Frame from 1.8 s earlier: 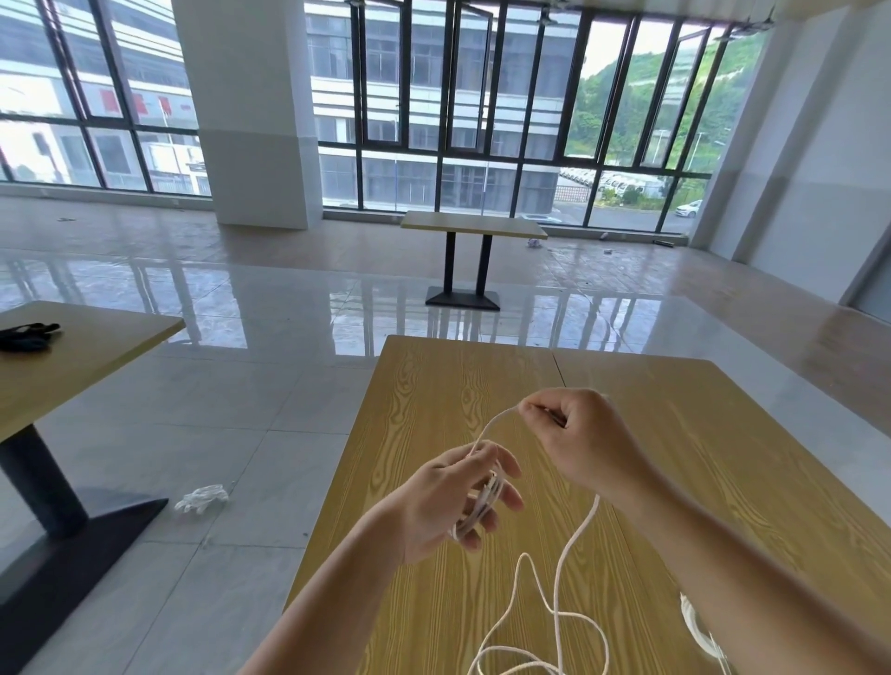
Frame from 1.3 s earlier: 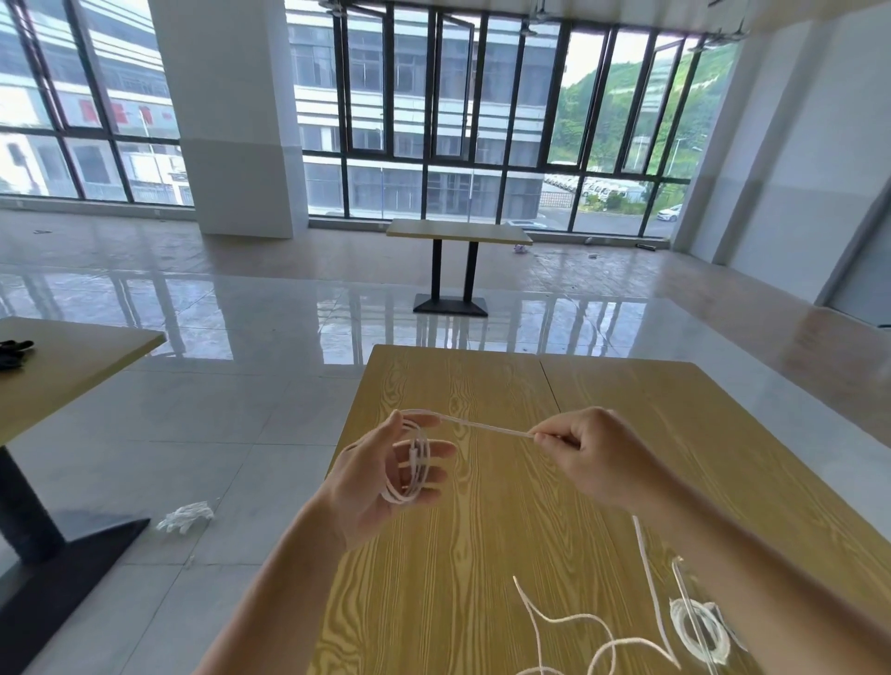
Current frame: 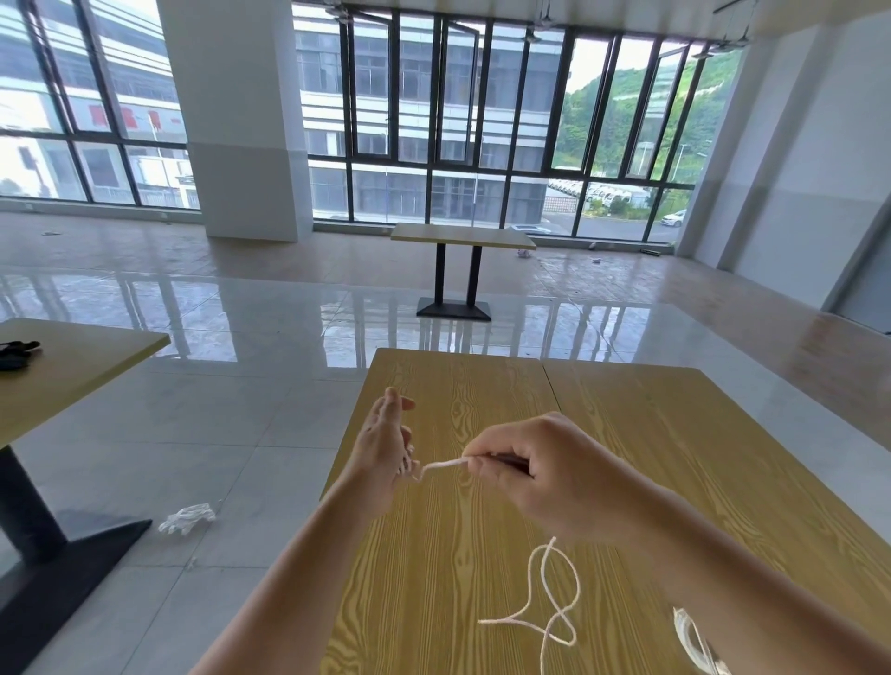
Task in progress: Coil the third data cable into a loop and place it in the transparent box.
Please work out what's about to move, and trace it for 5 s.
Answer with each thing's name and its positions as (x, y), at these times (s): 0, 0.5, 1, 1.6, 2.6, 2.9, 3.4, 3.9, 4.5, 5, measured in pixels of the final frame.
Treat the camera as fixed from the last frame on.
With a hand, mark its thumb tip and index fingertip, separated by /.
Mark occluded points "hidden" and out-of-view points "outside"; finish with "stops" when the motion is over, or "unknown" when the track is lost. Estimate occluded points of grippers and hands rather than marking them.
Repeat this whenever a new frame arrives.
white data cable: (412, 466) (465, 461) (430, 456) (427, 422) (443, 449) (469, 453) (449, 447) (414, 414) (385, 425) (451, 441)
left hand: (390, 393)/(418, 412) (462, 392)/(506, 441) (445, 418)/(456, 440) (412, 380)/(442, 374) (445, 390)/(475, 413) (469, 386)/(516, 430) (453, 391)/(480, 420) (389, 375)/(427, 374) (363, 376)/(393, 385) (452, 384)/(488, 419)
right hand: (472, 459)/(464, 480) (494, 384)/(484, 404) (534, 382)/(520, 385) (507, 441)/(502, 459) (489, 416)/(470, 427) (504, 393)/(492, 410) (526, 392)/(512, 394) (512, 429)/(501, 441) (482, 458)/(474, 481) (497, 390)/(481, 403)

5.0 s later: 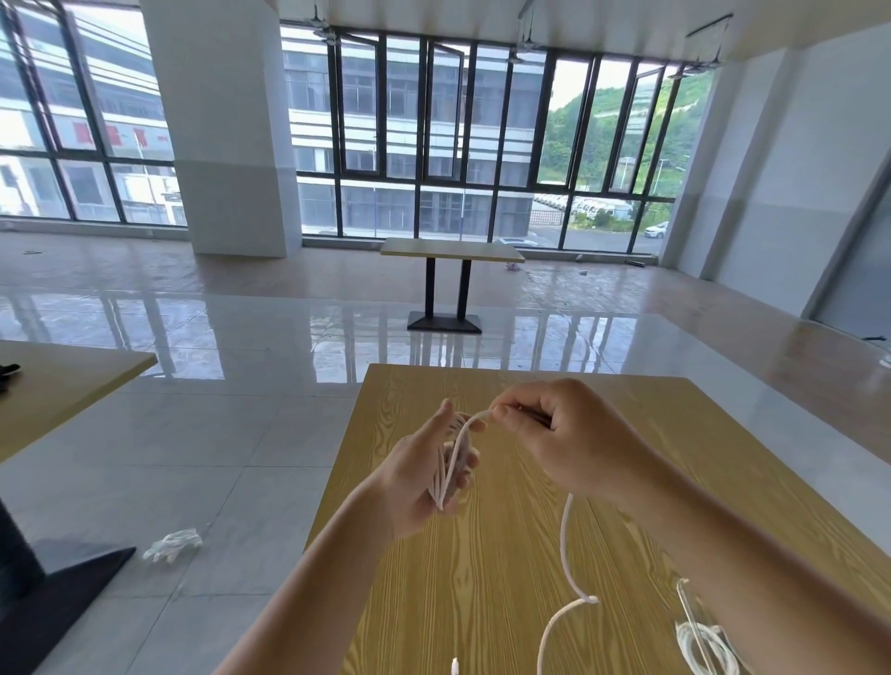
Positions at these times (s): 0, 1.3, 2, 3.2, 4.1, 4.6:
white data cable: (452, 462) (437, 441) (422, 452) (455, 454) (424, 458) (492, 493)
left hand: (451, 403)/(488, 438) (417, 399)/(453, 399) (399, 385)/(428, 400) (452, 401)/(487, 408) (421, 400)/(443, 413) (496, 419)/(532, 474)
right hand: (499, 409)/(483, 423) (501, 446)/(501, 469) (496, 470)/(484, 488) (543, 420)/(534, 432) (494, 489)/(483, 511) (500, 436)/(519, 442)

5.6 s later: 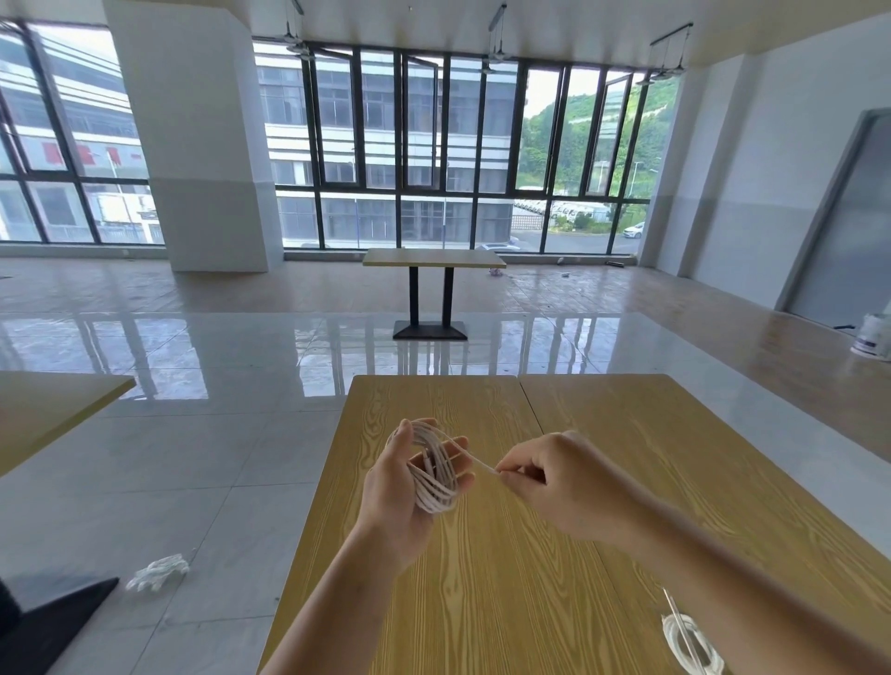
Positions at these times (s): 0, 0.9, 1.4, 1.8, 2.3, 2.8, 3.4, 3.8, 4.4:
white data cable: (433, 469) (452, 491) (487, 521) (495, 520) (490, 500) (497, 489) (497, 488) (498, 487) (491, 486)
left hand: (411, 421)/(443, 425) (450, 424)/(486, 477) (469, 413)/(554, 482) (507, 453)/(552, 479) (503, 516)/(503, 454) (500, 489)/(503, 459) (503, 471)/(509, 454) (488, 438)/(501, 438) (470, 423)/(489, 436)
right hand: (499, 471)/(489, 478) (470, 477)/(470, 480) (472, 472)/(476, 473) (481, 469)/(480, 479) (485, 451)/(478, 459) (489, 446)/(487, 457) (494, 445)/(492, 455) (489, 435)/(485, 450) (525, 453)/(501, 452)

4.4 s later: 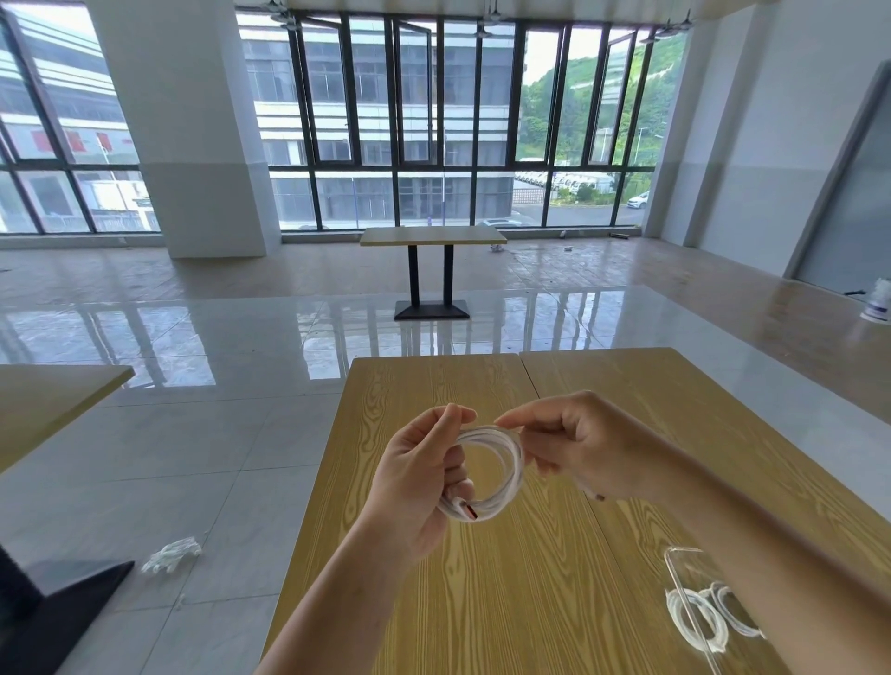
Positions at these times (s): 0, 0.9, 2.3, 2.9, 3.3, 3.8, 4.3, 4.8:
white data cable: (482, 473) (494, 483) (490, 469) (580, 504) (652, 507) (726, 551) (775, 640) outside
left hand: (458, 408)/(478, 421) (481, 426)/(499, 419) (464, 414)/(487, 428) (567, 454)/(572, 447) (628, 489)/(629, 480) (705, 536)/(698, 531) (764, 629)/(757, 610) (753, 654)/(789, 670)
right hand: (518, 438)/(492, 437) (509, 477)/(512, 461) (564, 501)/(558, 502) (605, 499)/(598, 477) (687, 507)/(680, 488) (775, 559)/(759, 538) (816, 635)/(796, 620) (795, 630)/(814, 667)

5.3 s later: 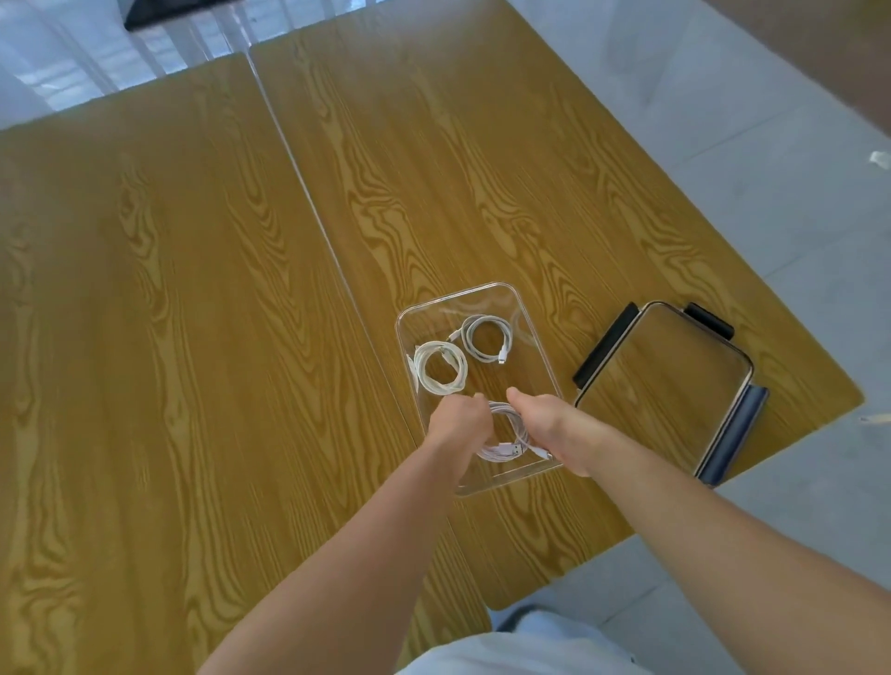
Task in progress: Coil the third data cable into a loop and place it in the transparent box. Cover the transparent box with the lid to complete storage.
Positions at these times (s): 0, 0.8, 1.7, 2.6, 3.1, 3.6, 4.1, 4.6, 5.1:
transparent lid with black latches: (664, 390) (664, 390) (664, 390) (669, 392) (665, 393) (694, 360) (644, 311) (547, 309) (492, 362)
left hand: (473, 400)/(478, 413) (484, 362)/(465, 396) (528, 324)/(537, 341) (614, 341)/(596, 323) (608, 352)/(608, 353) (619, 326)/(625, 328) (555, 285)/(562, 282) (454, 309)/(459, 304) (415, 396)/(421, 374)
right hand: (509, 390)/(524, 408) (502, 380)/(518, 400) (727, 385)/(694, 391) (735, 441)/(729, 445) (714, 438)/(719, 442) (750, 407)/(746, 408) (712, 346)/(708, 348) (619, 328)/(621, 319) (560, 362)/(557, 350)

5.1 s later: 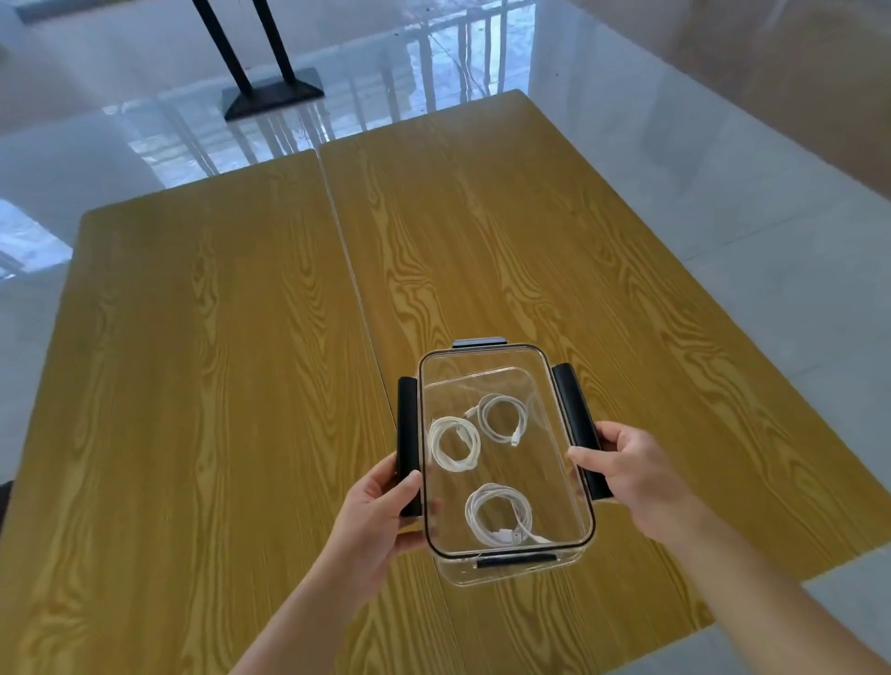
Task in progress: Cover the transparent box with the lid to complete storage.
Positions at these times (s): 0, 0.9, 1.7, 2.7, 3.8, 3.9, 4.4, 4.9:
transparent lid with black latches: (500, 448) (497, 488) (496, 490) (495, 470) stops
left hand: (422, 476)/(430, 453) (421, 536)/(435, 514) (422, 539)/(437, 538) (420, 516)/(431, 514) (435, 447)/(411, 411) (437, 423)/(411, 385) (468, 364)/(470, 367) (467, 363)/(471, 370)
right hand: (568, 454)/(566, 441) (568, 481)/(564, 473) (580, 496)/(582, 485) (576, 478)/(576, 467) (581, 529)/(581, 523) (573, 546)/(580, 540) (521, 573)/(533, 568) (526, 567)/(531, 604)

